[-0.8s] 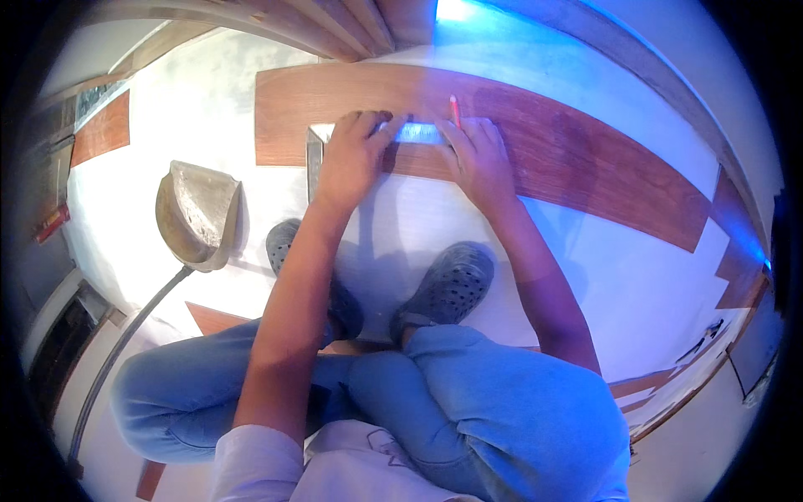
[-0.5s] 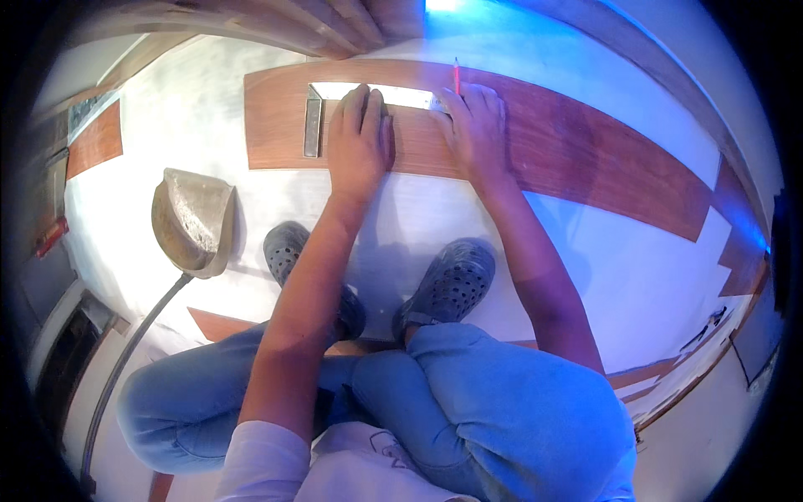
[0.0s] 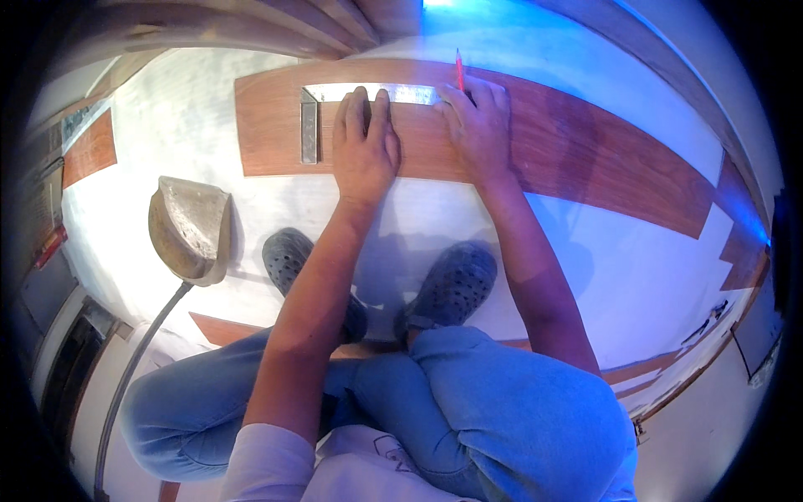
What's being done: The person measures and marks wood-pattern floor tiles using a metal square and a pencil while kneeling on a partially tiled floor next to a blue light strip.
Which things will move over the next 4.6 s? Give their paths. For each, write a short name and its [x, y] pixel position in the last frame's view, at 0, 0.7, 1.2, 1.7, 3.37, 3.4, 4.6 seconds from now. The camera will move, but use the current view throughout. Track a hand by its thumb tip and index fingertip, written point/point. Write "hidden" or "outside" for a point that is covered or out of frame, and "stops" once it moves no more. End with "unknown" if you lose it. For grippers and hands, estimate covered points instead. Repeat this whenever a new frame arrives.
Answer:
metal try square: [339, 93] [337, 93] [336, 93] [338, 92] [335, 119] [335, 120] [351, 137]
red pencil: [459, 73] [475, 73] [456, 82] [414, 79] [409, 87] [410, 90] [404, 95]
left hand: [386, 128]/[387, 92] [390, 132]/[401, 94] [392, 133]/[402, 94] [394, 133]/[402, 97] [302, 126]/[290, 108] [302, 126]/[291, 109] [317, 146]/[304, 126]
right hand: [439, 107]/[444, 88] [439, 109]/[449, 81] [441, 77]/[442, 75] [398, 83]/[402, 73] [390, 81]/[391, 74] [390, 83]/[392, 76] [392, 127]/[395, 109]

